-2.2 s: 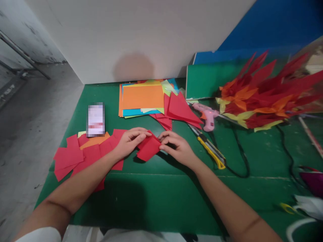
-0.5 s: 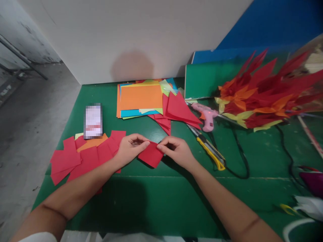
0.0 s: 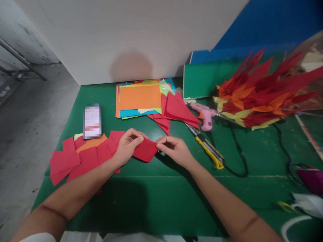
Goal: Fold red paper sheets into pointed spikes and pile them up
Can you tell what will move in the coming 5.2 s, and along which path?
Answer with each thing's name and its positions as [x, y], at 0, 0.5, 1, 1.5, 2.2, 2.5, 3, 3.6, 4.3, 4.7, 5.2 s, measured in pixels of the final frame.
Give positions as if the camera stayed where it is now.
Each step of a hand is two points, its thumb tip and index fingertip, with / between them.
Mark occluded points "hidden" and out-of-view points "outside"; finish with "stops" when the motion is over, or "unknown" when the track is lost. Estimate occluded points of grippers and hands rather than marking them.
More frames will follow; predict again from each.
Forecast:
red paper sheet: [145, 150] [147, 146] [148, 146] [149, 146] [151, 145] [153, 140] [154, 142] [153, 144] [150, 147] stops
left hand: [144, 136]/[139, 139] [140, 136]/[137, 138] [142, 137]/[139, 139] [142, 139]/[138, 140] [142, 144]/[142, 144] [149, 153]/[151, 155] [151, 156]/[153, 158] [156, 159]/[158, 161] [143, 139]/[139, 140] stops
right hand: [156, 145]/[158, 148] [156, 147]/[157, 143] [157, 144]/[161, 146] [161, 144]/[163, 145] [163, 143]/[163, 140] [163, 144]/[163, 133] [164, 144]/[162, 135] [162, 141]/[163, 140] [163, 140]/[163, 142] [165, 139]/[166, 143] [171, 134]/[165, 139]

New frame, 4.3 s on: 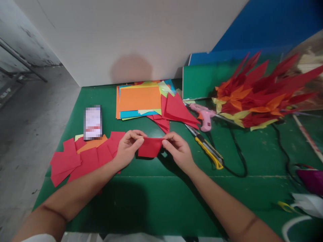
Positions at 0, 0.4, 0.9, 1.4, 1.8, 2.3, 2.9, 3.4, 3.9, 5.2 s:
red paper sheet: [150, 148] [152, 149] [152, 148] [152, 147] [148, 144] [144, 142] [149, 139] [152, 144] [163, 145] [155, 157]
left hand: [143, 139]/[139, 141] [144, 138]/[140, 141] [143, 137]/[140, 140] [143, 136]/[139, 139] [139, 134]/[134, 137] [136, 131]/[131, 134] [142, 134]/[138, 131] [143, 141]/[140, 131] [148, 150]/[156, 145] [136, 157]/[146, 164]
right hand: [163, 140]/[163, 143] [165, 139]/[166, 144] [170, 135]/[165, 140] [159, 141]/[167, 149] [154, 145]/[160, 153] [151, 149]/[157, 157] [153, 150]/[154, 132] [161, 143]/[155, 137] [172, 133]/[171, 136] [163, 138]/[164, 139]

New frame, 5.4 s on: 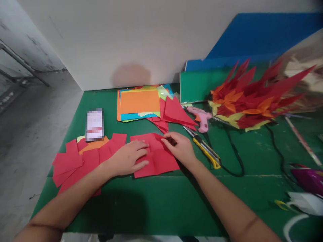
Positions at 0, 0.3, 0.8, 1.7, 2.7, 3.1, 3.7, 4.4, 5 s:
left hand: [146, 162]/[149, 155] [152, 173]/[157, 152] [150, 160]/[149, 148] [150, 160]/[151, 144] [149, 159]/[150, 150] [149, 159]/[150, 151] [149, 159]/[151, 150] [150, 159]/[153, 145] [150, 159]/[153, 146]
right hand: [163, 139]/[163, 140] [163, 139]/[161, 138] [158, 148]/[153, 149] [155, 153]/[149, 150] [156, 152]/[150, 151] [155, 149]/[149, 146] [153, 145]/[151, 143] [154, 148]/[149, 143] [155, 148]/[148, 142]

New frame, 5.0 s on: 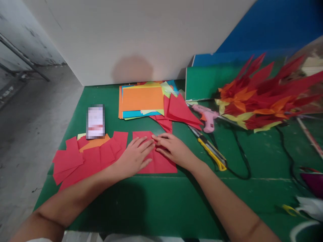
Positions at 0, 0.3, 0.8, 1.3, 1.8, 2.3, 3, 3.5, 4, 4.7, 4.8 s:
left hand: [152, 158]/[155, 144] [152, 158]/[155, 145] [152, 158]/[154, 146] [151, 157]/[155, 145] [151, 158]/[155, 146] [140, 138]/[135, 126] [143, 145]/[149, 146] [145, 149]/[150, 148] [144, 149]/[151, 149] [147, 150]/[150, 148] [147, 150]/[150, 149]
right hand: [157, 147]/[150, 141] [156, 149]/[150, 139] [150, 150]/[149, 135] [164, 147]/[161, 147] [169, 144]/[172, 151] [158, 150]/[151, 148] stops

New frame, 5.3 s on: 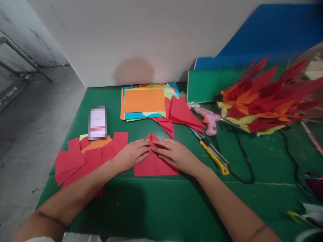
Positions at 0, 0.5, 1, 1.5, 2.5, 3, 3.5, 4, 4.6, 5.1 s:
left hand: [149, 153]/[151, 152] [150, 152]/[150, 150] [150, 157]/[150, 150] [150, 153]/[148, 149] [150, 148]/[150, 149] [147, 148]/[150, 146] [143, 149]/[152, 143] [147, 148]/[154, 139] stops
right hand: [159, 153]/[152, 150] [159, 153]/[150, 151] [158, 155]/[150, 150] [157, 154]/[151, 150] [157, 152]/[156, 144] [168, 138]/[165, 135] [165, 142]/[159, 142] [165, 145]/[159, 145] stops

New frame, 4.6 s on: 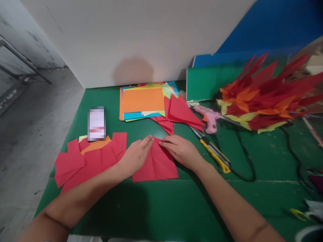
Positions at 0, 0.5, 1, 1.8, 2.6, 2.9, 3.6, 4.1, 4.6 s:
right hand: [165, 145]/[159, 145] [165, 144]/[159, 145] [164, 145]/[160, 144] [161, 144]/[155, 139] [174, 142]/[164, 141] [174, 140]/[167, 142] [156, 153]/[158, 146] [159, 148]/[155, 147] [159, 147]/[152, 142]

